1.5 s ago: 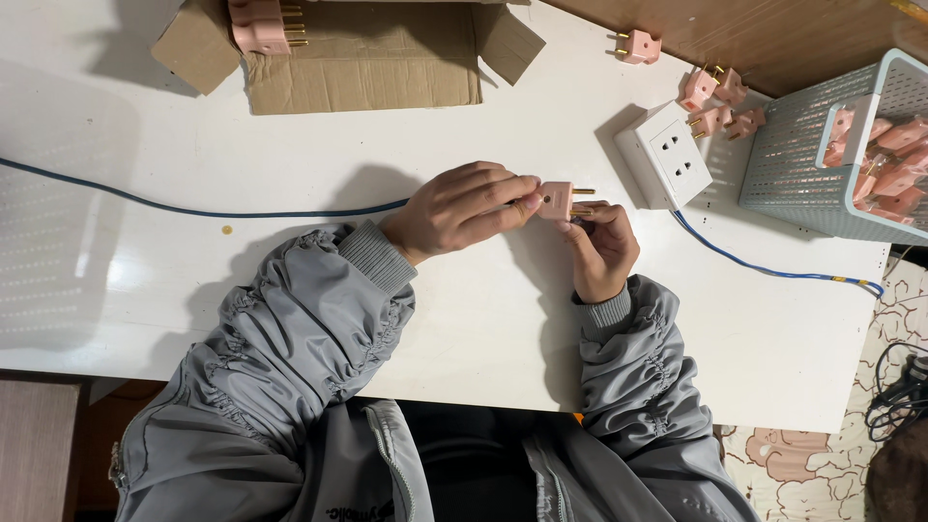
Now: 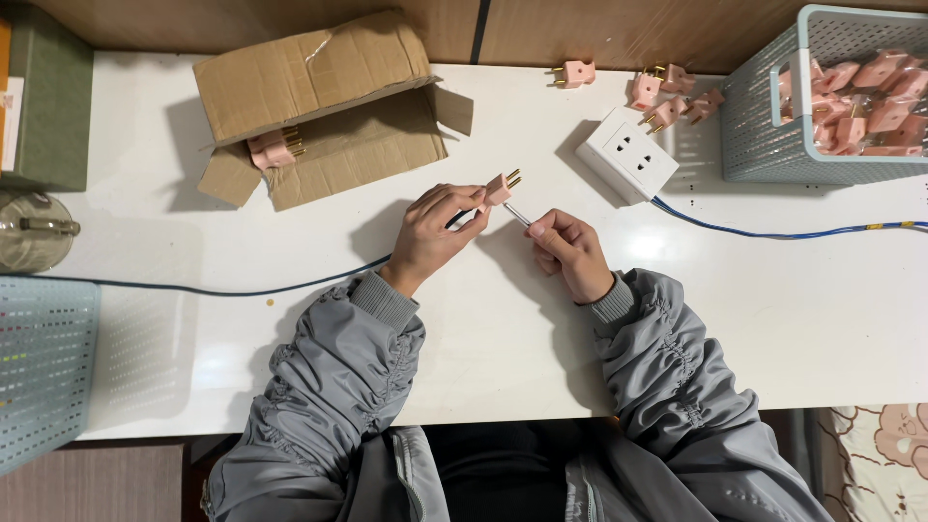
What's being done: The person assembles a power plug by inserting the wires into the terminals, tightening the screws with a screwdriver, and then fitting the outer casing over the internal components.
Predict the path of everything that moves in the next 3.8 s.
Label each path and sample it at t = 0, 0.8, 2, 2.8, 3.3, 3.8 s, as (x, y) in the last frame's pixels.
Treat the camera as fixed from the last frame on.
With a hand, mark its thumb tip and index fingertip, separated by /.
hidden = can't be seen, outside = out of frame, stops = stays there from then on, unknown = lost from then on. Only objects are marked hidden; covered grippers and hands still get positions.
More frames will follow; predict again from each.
pink plug with dark cord: (496, 190) (486, 172) (499, 183) (423, 207) (476, 251) hidden
clear-handled screwdriver: (526, 223) (554, 203) (569, 187) stops
white socket box with blue wire: (629, 154) (629, 154) (627, 153) (499, 244) (486, 257) (494, 257)
left hand: (483, 201)/(483, 203) (476, 182)/(476, 179) (496, 198)/(492, 179) (408, 217)/(422, 185) (460, 255)/(486, 215) (470, 262)/(508, 223)
right hand: (534, 224)/(532, 235) (560, 206)/(555, 206) (604, 181)/(664, 131) (502, 275)/(519, 211) (487, 284)/(496, 228) (484, 291)/(496, 225)

